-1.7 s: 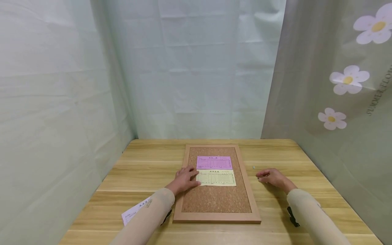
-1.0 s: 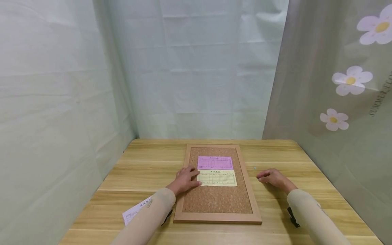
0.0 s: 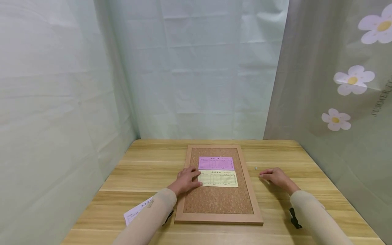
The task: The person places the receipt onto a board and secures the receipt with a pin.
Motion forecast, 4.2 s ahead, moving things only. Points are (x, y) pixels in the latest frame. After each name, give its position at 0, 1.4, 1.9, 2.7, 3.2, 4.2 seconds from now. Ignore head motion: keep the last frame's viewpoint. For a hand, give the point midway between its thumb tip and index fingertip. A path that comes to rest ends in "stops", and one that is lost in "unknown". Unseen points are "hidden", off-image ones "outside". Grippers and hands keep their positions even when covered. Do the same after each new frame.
purple push pin: (260, 177) (258, 174) (257, 174) (248, 172) (242, 172) (231, 172)
right hand: (254, 176) (252, 175) (252, 175) (243, 172) (236, 172) (225, 174)

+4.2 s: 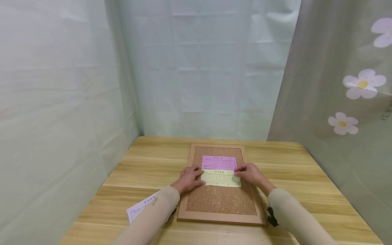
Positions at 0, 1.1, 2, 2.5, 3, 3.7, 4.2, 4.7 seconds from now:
purple push pin: (235, 172) (227, 169) (221, 169) stops
right hand: (229, 174) (221, 169) (215, 170) (214, 171) stops

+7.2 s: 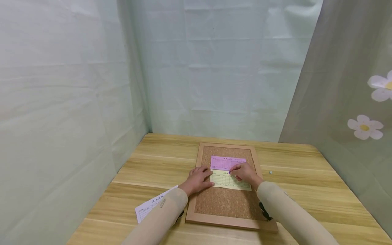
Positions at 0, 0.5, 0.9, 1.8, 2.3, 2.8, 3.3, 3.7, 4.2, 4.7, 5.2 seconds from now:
right hand: (224, 174) (224, 175) (224, 175) (224, 174) (224, 174) (225, 175) (229, 174) (235, 172) (242, 172) (246, 173) (249, 178)

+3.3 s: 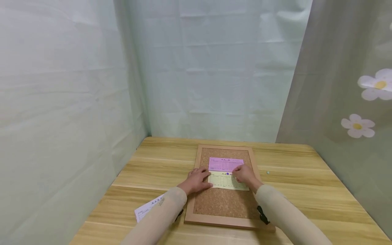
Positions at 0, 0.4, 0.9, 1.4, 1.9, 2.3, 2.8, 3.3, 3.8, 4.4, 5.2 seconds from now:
left hand: (205, 179) (202, 179) (199, 174) (194, 172) (187, 171) (185, 171) (183, 171) (174, 172) (161, 178) (146, 186) (139, 198)
right hand: (227, 175) (232, 172) (239, 172) (243, 173) (247, 178) stops

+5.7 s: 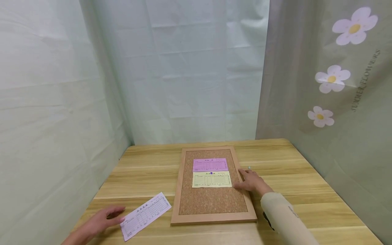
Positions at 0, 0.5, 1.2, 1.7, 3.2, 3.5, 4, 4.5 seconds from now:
white paper receipt: (146, 216) (146, 216) (145, 215) (144, 214) (140, 205) (139, 202) (143, 195) (143, 185)
left hand: (117, 214) (115, 218) (117, 221) (117, 221) (114, 216) (114, 211) (116, 202) (117, 192)

